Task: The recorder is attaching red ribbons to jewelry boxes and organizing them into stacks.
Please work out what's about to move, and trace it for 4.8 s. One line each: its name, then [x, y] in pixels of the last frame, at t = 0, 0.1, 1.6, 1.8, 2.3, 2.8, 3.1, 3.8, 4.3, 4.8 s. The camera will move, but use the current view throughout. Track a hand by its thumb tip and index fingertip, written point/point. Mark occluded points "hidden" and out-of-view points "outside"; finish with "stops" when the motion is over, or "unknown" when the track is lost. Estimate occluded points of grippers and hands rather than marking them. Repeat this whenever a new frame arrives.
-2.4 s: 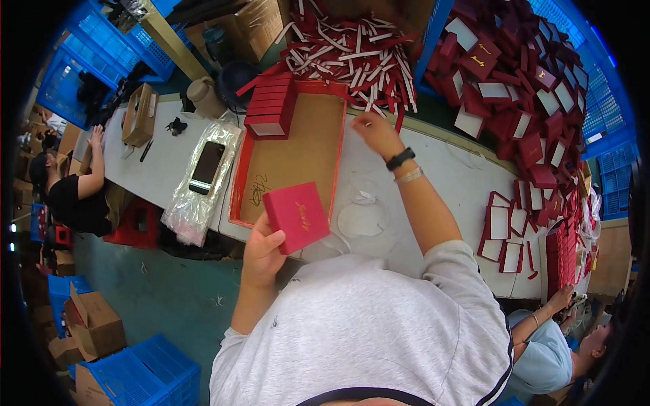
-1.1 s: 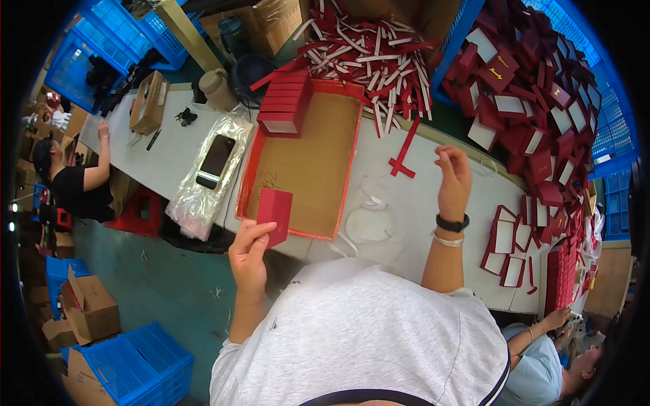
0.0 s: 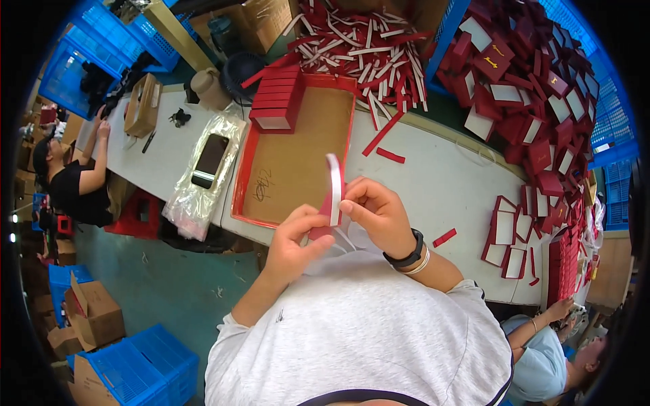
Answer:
red jewelry box lid: [325, 218] [322, 220] [296, 222] [289, 227] [307, 234] [294, 240] [210, 209] [216, 163] [180, 120] [213, 101]
red adhesive ribbon: [334, 188] [341, 187] [327, 199] [323, 213] [333, 217] [324, 253] [273, 262] [296, 232] [278, 211] [299, 179]
left hand: [323, 235]/[328, 223] [332, 238]/[332, 226] [308, 244]/[304, 239] [301, 250]/[298, 246] [315, 260]/[312, 255] [300, 260]/[299, 256] [226, 230]/[221, 226] [227, 180]/[225, 175] [196, 133]/[195, 126] [230, 129]/[229, 122]
right hand: [342, 209]/[343, 209] [340, 211]/[342, 210] [327, 242]/[320, 234] [346, 226]/[342, 220] [325, 266]/[330, 255] [359, 258]/[367, 259] [525, 291]/[526, 291] [432, 295]/[431, 299] [282, 195]/[268, 223] [283, 140]/[266, 145]

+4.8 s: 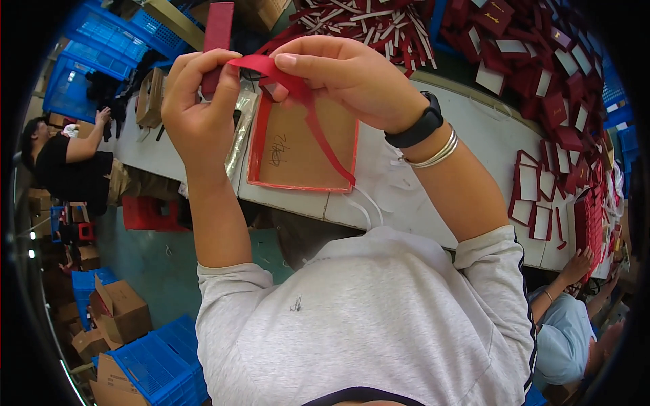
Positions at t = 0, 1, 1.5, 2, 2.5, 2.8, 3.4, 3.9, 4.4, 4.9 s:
red jewelry box lid: [216, 43] [319, 145] [304, 154] [297, 164] [267, 162] [254, 161] [244, 154] [274, 151] [289, 153] [293, 157]
red adhesive ribbon: [305, 105] [333, 189] [330, 176] [331, 177] [325, 179] [322, 168] [320, 155] [334, 145] [330, 143] [329, 148]
left hand: [234, 67]/[233, 59] [311, 179]/[312, 150] [294, 180]/[306, 155] [317, 192]/[307, 165] [276, 185]/[260, 164] [257, 185]/[242, 170] [221, 176]/[221, 161] [241, 168]/[248, 157] [246, 168]/[258, 157] [247, 171]/[259, 159]
right hand: [283, 62]/[269, 75] [345, 193]/[352, 186] [344, 182]/[353, 177] [343, 182]/[353, 177] [349, 186]/[352, 170] [344, 176]/[338, 155] [392, 136]/[402, 132] [393, 115]/[403, 113] [374, 118]/[383, 118] [365, 125]/[371, 128]

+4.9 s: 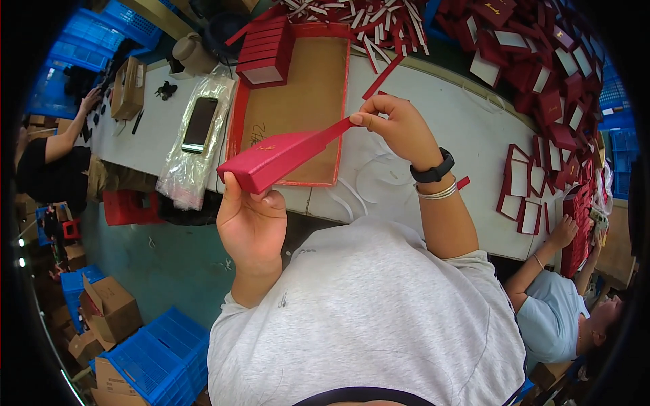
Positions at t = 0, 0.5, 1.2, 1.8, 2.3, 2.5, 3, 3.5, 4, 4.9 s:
red jewelry box lid: [272, 159] [289, 168] [269, 161] [270, 148] [272, 146] [244, 143] [206, 151] [240, 146] [240, 143] [262, 146]
red adhesive ribbon: [313, 146] [315, 174] [308, 166] [313, 166] [323, 165] [307, 167] [296, 153] [306, 136] [306, 133] [322, 142]
left hand: [222, 177]/[234, 164] [227, 172]/[241, 168] [194, 177]/[248, 140] [227, 189]/[226, 135] [305, 211]/[207, 143] [271, 188]/[194, 144] [194, 184]/[167, 156] [200, 184]/[215, 142] [204, 171]/[219, 138] [200, 174]/[235, 131]
right hand: [353, 119]/[359, 121] [342, 134]/[342, 143] [323, 155]/[329, 161] [327, 158]/[338, 161] [330, 166]/[338, 162] [330, 168]/[333, 156] [373, 140]/[373, 128] [369, 114]/[367, 112] [376, 110]/[374, 106] [355, 118]/[354, 117]

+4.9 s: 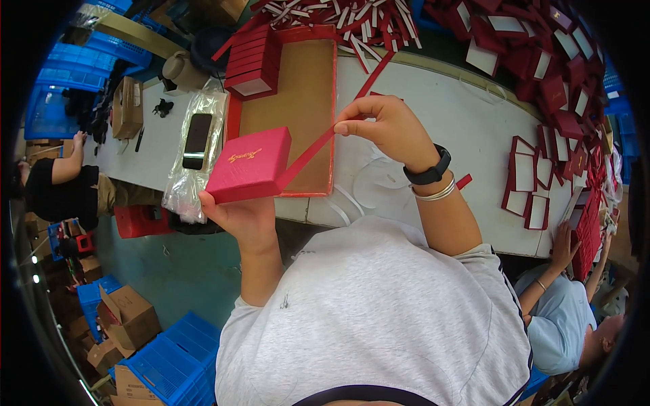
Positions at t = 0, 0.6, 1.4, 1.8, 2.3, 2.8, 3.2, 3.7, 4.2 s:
red jewelry box lid: [250, 164] [266, 169] [271, 182] [274, 187] [283, 188] [290, 185] [292, 188] [287, 199] [255, 190]
red adhesive ribbon: [307, 156] [297, 165] [312, 179] [297, 183] [300, 182] [313, 164] [315, 211] [316, 215] [253, 191]
left hand: [194, 198]/[223, 153] [200, 183]/[252, 136] [227, 166]/[301, 137] [240, 166]/[291, 138] [238, 184]/[256, 155] [249, 181]/[264, 152] [254, 178]/[273, 152] [267, 201]/[273, 164] [263, 215]/[240, 193]
right hand: [339, 129]/[339, 126] [324, 139]/[324, 138] [312, 167]/[325, 162] [314, 164]/[327, 156] [323, 230]/[308, 183] [310, 232]/[304, 141] [312, 225]/[305, 145] [342, 211]/[315, 155] [385, 145]/[389, 145]

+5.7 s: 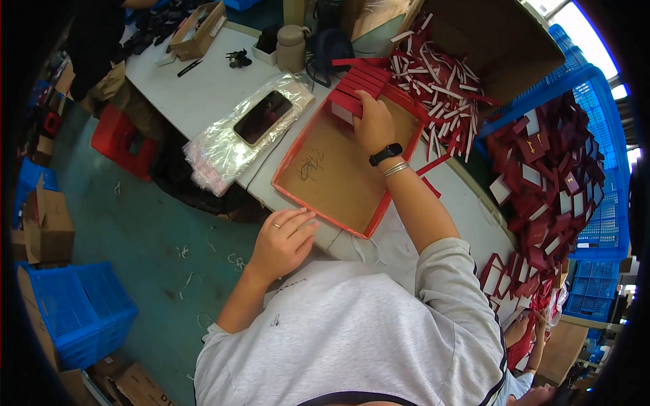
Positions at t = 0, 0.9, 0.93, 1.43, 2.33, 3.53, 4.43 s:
red jewelry box lid: [346, 107] [333, 113] [335, 111] [345, 112] stops
red jewelry box lid: hidden hidden hidden hidden [414, 209] [393, 204] [375, 202]
red adhesive ribbon: hidden hidden hidden hidden hidden [427, 205] [394, 202]
left hand: [310, 236]/[316, 225] [305, 241]/[308, 232] [304, 241]/[307, 231] [336, 244]/[343, 235] [393, 221]/[399, 213] [393, 236]/[393, 231] [385, 230]/[383, 227]
right hand: [357, 112]/[358, 95] [344, 123]/[367, 90] [359, 120]/[385, 89] [492, 161]/[502, 162] [435, 211]/[421, 204] [420, 218]/[418, 214] [401, 237]/[405, 230]

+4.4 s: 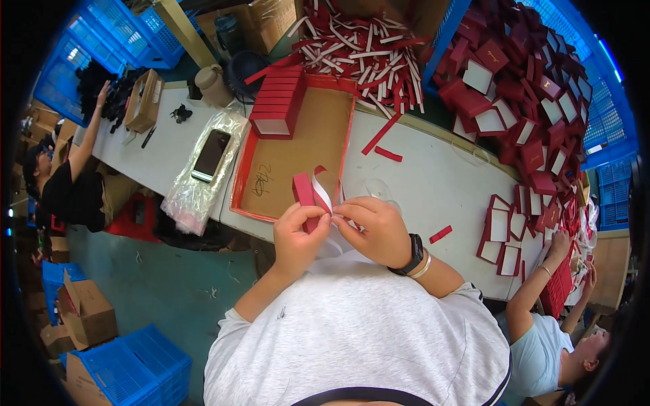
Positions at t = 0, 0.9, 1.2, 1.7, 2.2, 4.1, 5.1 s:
red jewelry box lid: [305, 195] [288, 210] [275, 216] [276, 219] [278, 219] [176, 157] [142, 196]
red adhesive ribbon: [321, 189] [308, 205] [297, 214] [296, 218] [297, 218] [283, 234] [261, 257]
left hand: [326, 217]/[322, 216] [310, 237]/[307, 233] [299, 240]/[295, 237] [297, 243]/[294, 239] [300, 241]/[297, 237] [201, 180]/[199, 176] [191, 262]/[211, 262]
right hand: [339, 220]/[339, 211] [326, 238]/[324, 233] [307, 248]/[309, 241] [309, 243]/[314, 240] [306, 249]/[310, 245] [427, 353]/[428, 355] [215, 219]/[220, 254]

